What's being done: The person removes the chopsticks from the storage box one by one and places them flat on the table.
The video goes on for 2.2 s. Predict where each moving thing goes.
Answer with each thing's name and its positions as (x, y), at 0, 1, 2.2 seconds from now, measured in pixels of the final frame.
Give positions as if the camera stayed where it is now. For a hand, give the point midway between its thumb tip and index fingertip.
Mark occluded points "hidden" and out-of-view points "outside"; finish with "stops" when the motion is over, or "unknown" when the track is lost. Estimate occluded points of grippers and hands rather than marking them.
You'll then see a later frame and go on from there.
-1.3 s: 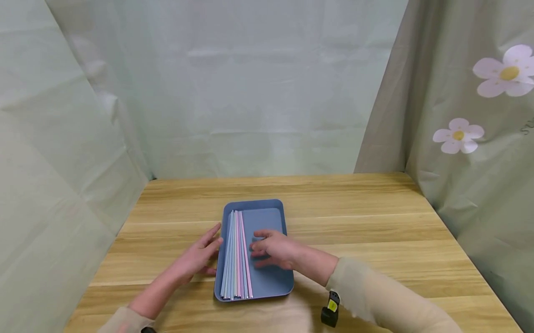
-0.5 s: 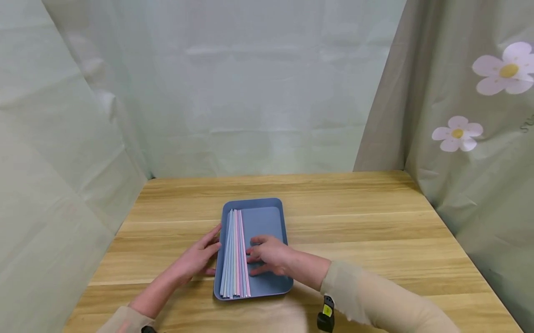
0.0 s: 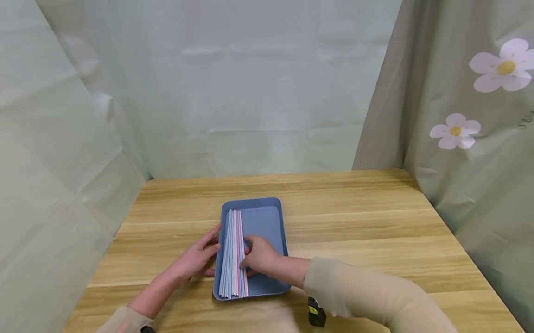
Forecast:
pink chopstick: (244, 253) (247, 248) (301, 222)
right hand: (232, 253) (238, 247) (292, 219)

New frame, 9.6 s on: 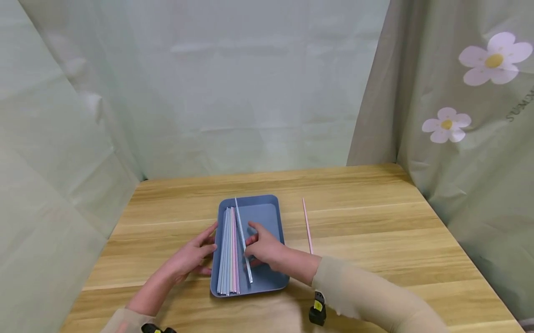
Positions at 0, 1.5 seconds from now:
light blue chopstick: (244, 240) (317, 223)
right hand: (236, 238) (308, 224)

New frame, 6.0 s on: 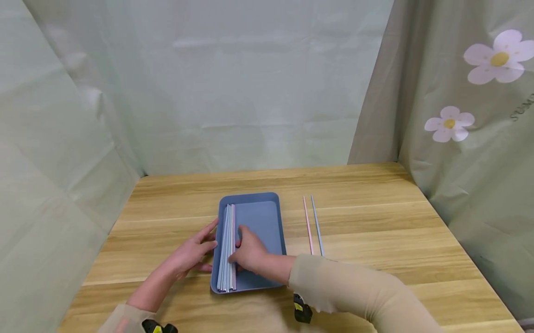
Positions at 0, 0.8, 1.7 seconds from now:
purple chopstick: (234, 246) (246, 233) (292, 220)
right hand: (225, 242) (239, 228) (283, 214)

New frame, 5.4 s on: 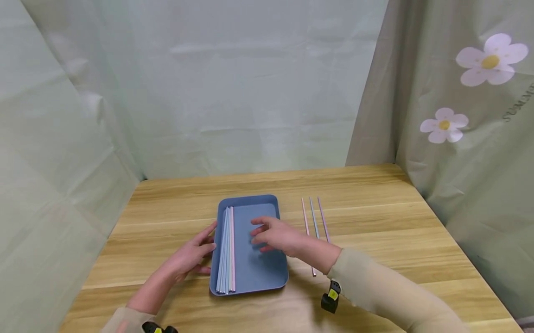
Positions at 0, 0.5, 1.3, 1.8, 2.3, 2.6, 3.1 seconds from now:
pink chopstick: (234, 249) (234, 249) (233, 248) (233, 247) (237, 242) (246, 233) (262, 223)
right hand: (241, 233) (231, 238) (222, 244) (224, 241) (230, 236) (238, 229) (252, 220)

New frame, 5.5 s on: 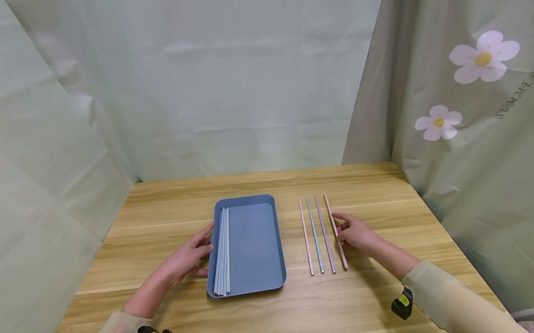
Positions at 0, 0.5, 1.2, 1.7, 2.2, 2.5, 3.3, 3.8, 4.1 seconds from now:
right hand: (326, 227) (325, 230) (326, 232) (327, 232) (325, 218) (305, 214) (246, 227) (231, 239) (228, 240)

